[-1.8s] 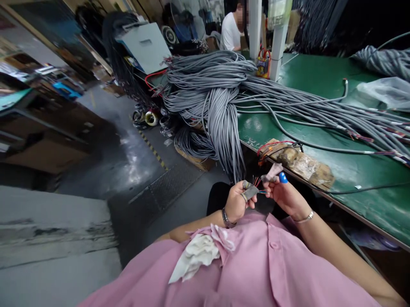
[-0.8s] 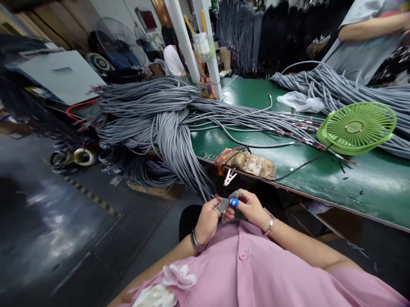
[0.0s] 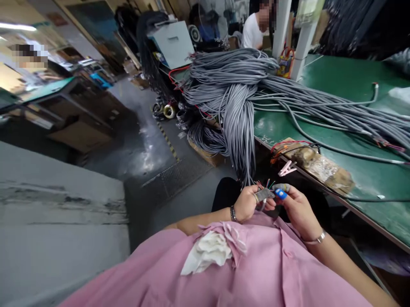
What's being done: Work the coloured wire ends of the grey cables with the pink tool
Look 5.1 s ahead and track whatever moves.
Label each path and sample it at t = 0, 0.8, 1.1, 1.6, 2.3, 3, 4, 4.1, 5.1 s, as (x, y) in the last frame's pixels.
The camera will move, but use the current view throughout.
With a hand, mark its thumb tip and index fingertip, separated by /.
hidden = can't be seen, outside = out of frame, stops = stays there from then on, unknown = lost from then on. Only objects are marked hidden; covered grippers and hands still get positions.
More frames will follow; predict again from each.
grey cable with coloured wire ends: (263, 190) (262, 192) (263, 189) (265, 193) (264, 190) (262, 187) (262, 187) (263, 183) (272, 183)
left hand: (271, 191)/(272, 197) (271, 192)/(270, 201) (271, 188)/(273, 199) (275, 195)/(273, 204) (273, 191)/(273, 200) (267, 187)/(268, 194) (268, 186)/(266, 194) (270, 184)/(269, 193) (280, 185)/(277, 191)
right hand: (278, 192)/(276, 189) (270, 186)/(272, 191) (275, 189)/(274, 190) (280, 183)/(273, 191) (272, 187)/(273, 190) (275, 187)/(273, 188) (290, 179)/(282, 184) (300, 174)/(285, 179) (303, 165)/(286, 169)

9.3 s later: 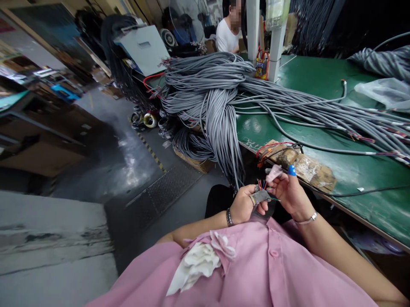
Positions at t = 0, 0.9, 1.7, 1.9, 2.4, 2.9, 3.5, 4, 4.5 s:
grey cable with coloured wire ends: (261, 189) (259, 188) (259, 186) (259, 185) (252, 185) (258, 195) (250, 185) (251, 188) (251, 189)
left hand: (267, 192)/(266, 201) (264, 189)/(264, 197) (262, 191)/(261, 195) (262, 190)/(260, 194) (256, 190)/(255, 194) (264, 199)/(261, 205) (253, 185)/(254, 192) (256, 188)/(256, 197) (256, 189)/(256, 197)
right hand: (289, 167)/(273, 175) (285, 167)/(271, 172) (283, 169)/(270, 171) (281, 168)/(273, 170) (284, 175)/(268, 179) (267, 190)/(269, 194) (265, 191)/(266, 195) stops

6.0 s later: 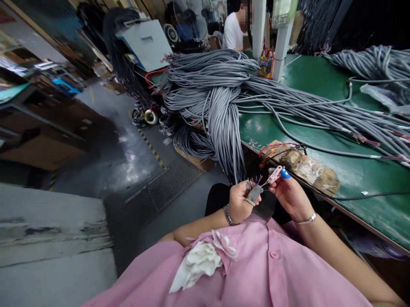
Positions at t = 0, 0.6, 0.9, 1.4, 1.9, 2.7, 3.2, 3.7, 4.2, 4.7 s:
right hand: (284, 170)/(275, 173) (286, 168)/(275, 170) (291, 169)/(275, 173) (288, 172)/(275, 176) (285, 168)/(275, 170) (268, 192)/(267, 191) (268, 192)/(268, 192) (282, 178)/(270, 184) (287, 168)/(272, 172) (302, 179)/(278, 184)

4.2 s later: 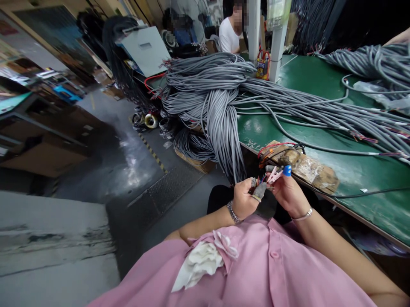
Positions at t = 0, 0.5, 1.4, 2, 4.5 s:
grey cable with coloured wire ends: (261, 184) (258, 192) (258, 202) (254, 194) (248, 194)
left hand: (264, 186)/(262, 192) (262, 196)/(259, 201) (265, 208)/(268, 206) (260, 199)/(263, 200) (289, 138)/(291, 114)
right hand: (285, 167)/(271, 172) (301, 178)/(278, 184) (390, 225)/(337, 222) (379, 202)/(356, 194) (360, 156)/(348, 152)

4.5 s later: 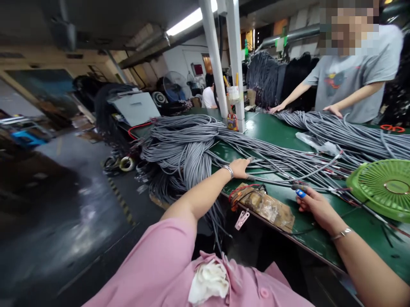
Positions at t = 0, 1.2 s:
left hand: (253, 180)/(252, 159) (260, 181)/(260, 176)

